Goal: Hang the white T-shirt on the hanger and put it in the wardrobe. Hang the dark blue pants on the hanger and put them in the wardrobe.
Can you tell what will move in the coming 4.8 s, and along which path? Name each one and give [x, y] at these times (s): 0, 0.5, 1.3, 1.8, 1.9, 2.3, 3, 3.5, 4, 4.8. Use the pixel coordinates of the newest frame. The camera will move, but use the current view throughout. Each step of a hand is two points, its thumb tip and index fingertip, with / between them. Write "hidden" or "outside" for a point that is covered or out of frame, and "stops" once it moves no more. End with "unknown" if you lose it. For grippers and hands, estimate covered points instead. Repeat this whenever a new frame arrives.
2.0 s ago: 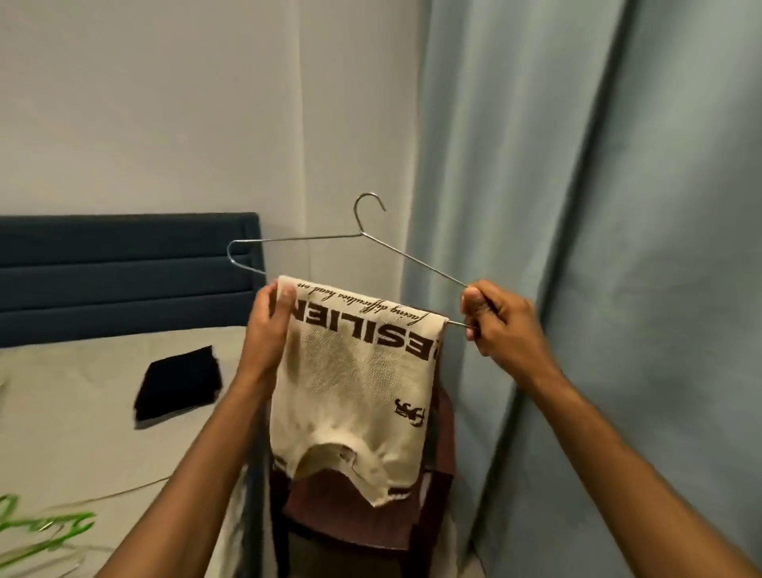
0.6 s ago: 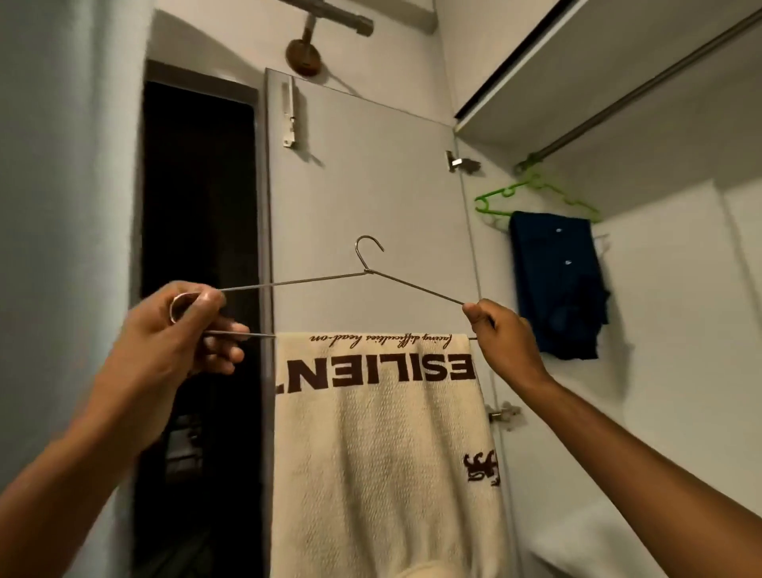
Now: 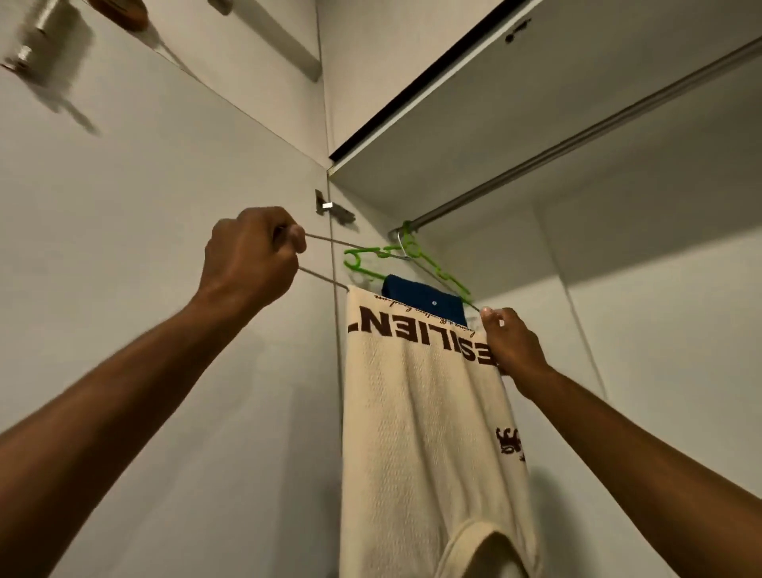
white printed T-shirt: [431, 435] [458, 360] [461, 331] [452, 334] [453, 303] [453, 303] hidden hidden hidden hidden
silver wire hanger: [393, 277] [430, 251] [434, 246] [440, 263] [440, 263] hidden hidden hidden hidden hidden
left hand: [294, 222]/[301, 240] [374, 220]/[371, 226] [399, 214]/[388, 214] [403, 272]/[387, 251] [397, 297]/[381, 273] [294, 461]/[284, 415] unknown
right hand: [482, 305]/[483, 320] [479, 295]/[487, 274] [466, 289]/[465, 277] [439, 310]/[435, 292] [428, 323]/[424, 302] [326, 454]/[310, 419] unknown

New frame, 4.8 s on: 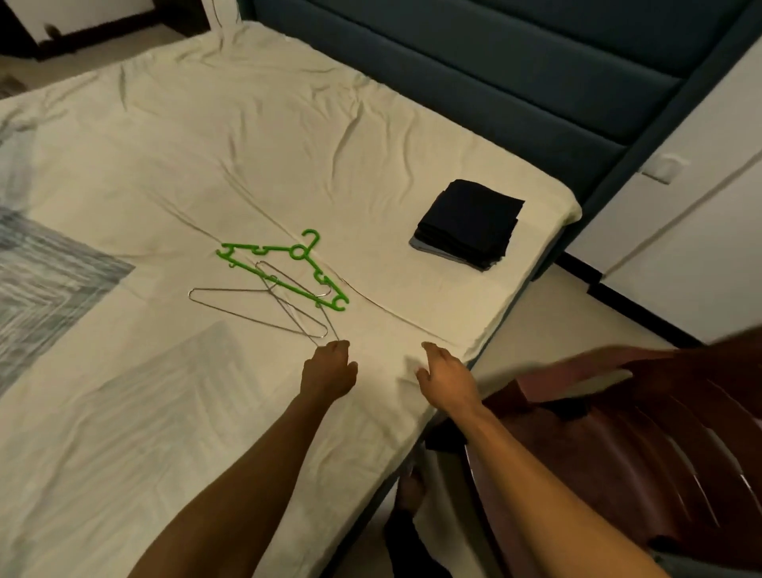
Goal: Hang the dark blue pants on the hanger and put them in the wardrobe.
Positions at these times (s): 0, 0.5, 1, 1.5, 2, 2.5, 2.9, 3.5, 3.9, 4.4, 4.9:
green plastic hanger: [286, 267] [286, 267] [294, 272] [384, 297] [351, 291] [336, 277] [351, 258] [561, 242] [574, 234] [557, 243] [518, 222]
silver wire hanger: [300, 304] [300, 304] [246, 313] [251, 319] [251, 319] [251, 319] [251, 319] [251, 319] hidden hidden hidden
silver wire hanger: [262, 306] [262, 306] [227, 304] [280, 293] [280, 293] [280, 293] [280, 293] hidden hidden hidden hidden
left hand: [354, 363]/[346, 345] [350, 337]/[337, 319] [285, 324]/[276, 323] [348, 320]/[344, 303] [336, 323]/[327, 325] [331, 298]/[315, 296] [355, 276]/[355, 281] [520, 293]/[516, 281] [502, 249]/[494, 236] [488, 219]/[486, 217] [492, 210]/[492, 210]
right hand: [419, 368]/[426, 345] [360, 311]/[367, 299] [345, 291]/[349, 286] [440, 295]/[436, 286] [443, 287]/[433, 276] [469, 262]/[466, 259] [429, 272]/[426, 271] [530, 261]/[519, 266] [572, 256]/[562, 268] [564, 251]/[547, 254] [522, 222]/[518, 217]

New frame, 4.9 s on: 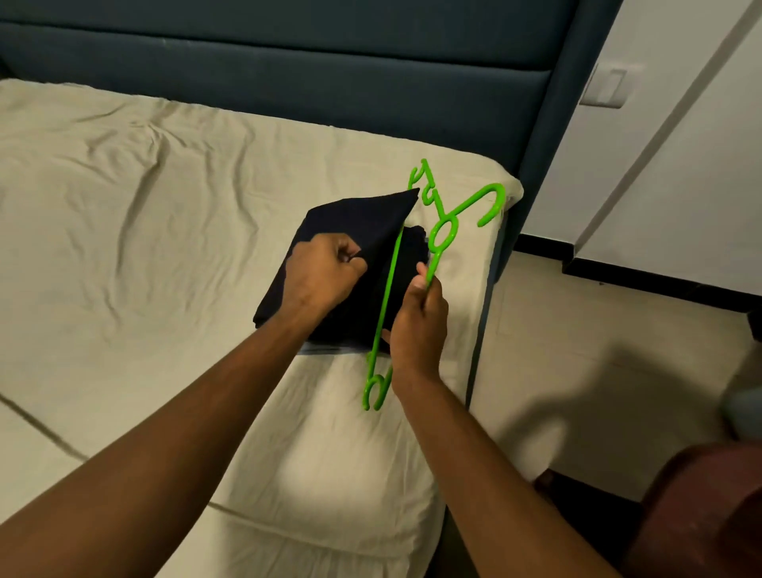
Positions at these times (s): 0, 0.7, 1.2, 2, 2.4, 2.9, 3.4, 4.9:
green plastic hanger: [417, 265] [339, 252] [316, 252] [270, 241] [300, 153] hidden hidden hidden
dark blue pants: [351, 262] [339, 263] [344, 270] [351, 272] [367, 252] outside hidden hidden
left hand: [357, 260]/[360, 258] [333, 237]/[359, 263] [295, 244]/[308, 264] [232, 238]/[250, 253] [262, 136]/[275, 181] unknown
right hand: [418, 271]/[411, 257] [319, 284]/[336, 248] [380, 262]/[399, 234] [415, 309]/[418, 280] [431, 319]/[440, 296] [631, 275]/[673, 238] unknown

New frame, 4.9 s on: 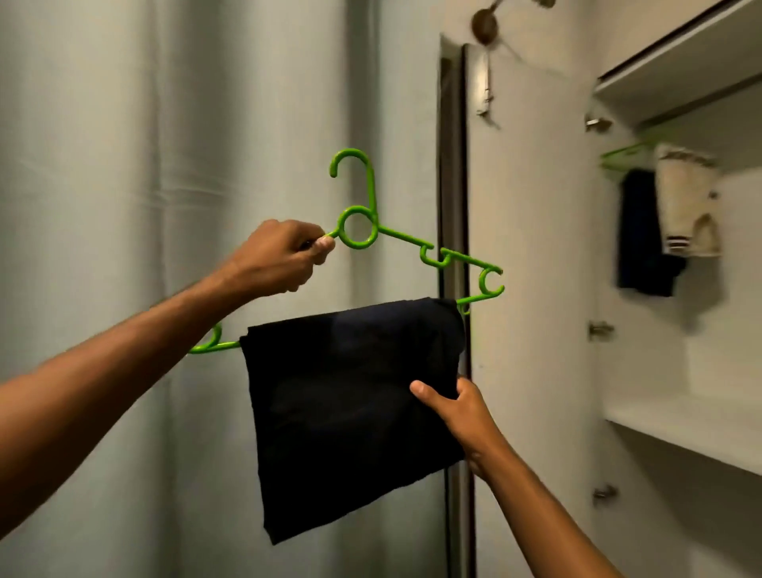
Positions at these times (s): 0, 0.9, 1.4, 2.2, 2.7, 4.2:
green plastic hanger: [355, 268] outside outside outside outside outside
dark blue pants: [351, 405] [748, 328] outside outside outside outside
left hand: [330, 237]/[316, 264] [746, 195]/[718, 214] outside outside outside outside
right hand: [410, 385]/[415, 380] outside outside outside outside outside

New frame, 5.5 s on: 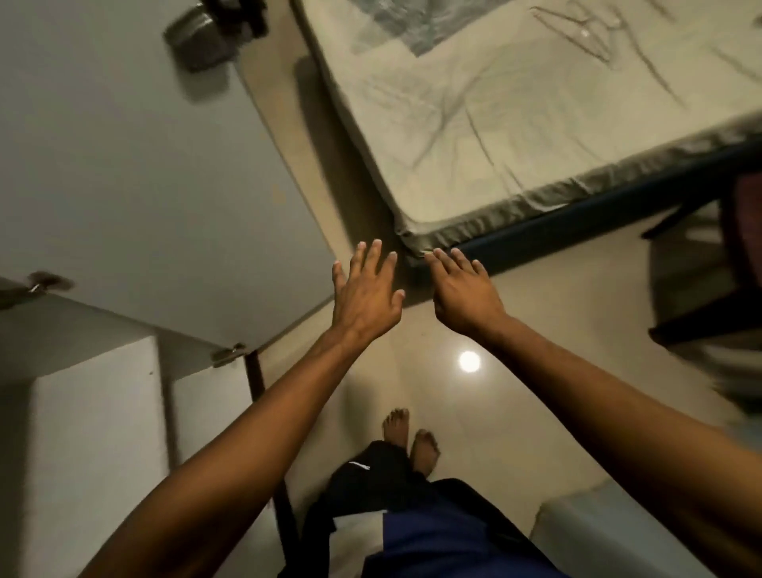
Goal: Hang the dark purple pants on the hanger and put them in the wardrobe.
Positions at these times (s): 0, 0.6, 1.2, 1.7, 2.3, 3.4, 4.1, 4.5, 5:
silver wire hanger: [592, 29] [592, 29] [592, 29] [592, 29] [598, 37] [674, 65] outside outside outside
left hand: [400, 289]/[390, 249] [681, 225]/[690, 186] outside [733, 30]/[718, 29] [639, 65]/[627, 64] [683, 34]/[682, 34] outside outside outside
right hand: [440, 288]/[429, 247] [728, 240]/[749, 211] outside outside [752, 33]/[749, 25] outside outside outside outside

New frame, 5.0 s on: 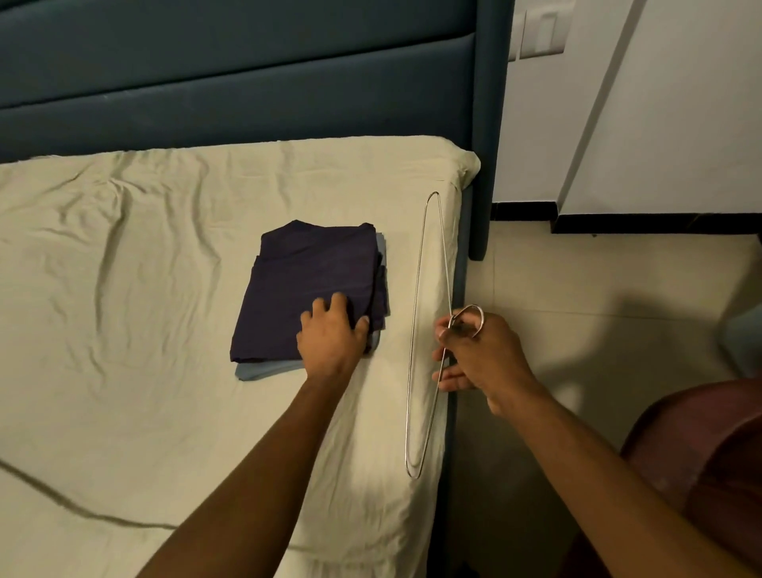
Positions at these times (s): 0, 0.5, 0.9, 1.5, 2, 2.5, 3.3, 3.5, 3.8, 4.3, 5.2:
silver wire hanger: [431, 331] [386, 314] [335, 304] [315, 291] [298, 288] [244, 296] [217, 281] [209, 250] [219, 204] hidden hidden
dark purple pants: [310, 286] [296, 287] [284, 284] [289, 279] [313, 289] [305, 291] [297, 285] [291, 272] [250, 258] hidden hidden
left hand: [362, 315]/[342, 308] [220, 276]/[229, 280] [302, 279]/[308, 275] [296, 244]/[322, 272] [284, 269]/[291, 272] [218, 278]/[228, 282] [187, 252]/[191, 257] [176, 205]/[178, 217] [198, 138]/[201, 161] unknown
right hand: [437, 327]/[434, 327] [397, 304]/[391, 303] [343, 293]/[338, 298] [300, 277]/[294, 279] [338, 285]/[371, 269] [353, 283]/[367, 283] [363, 289]/[380, 289] [372, 294]/[387, 295] [380, 306]/[405, 290] [480, 87]/outside unknown

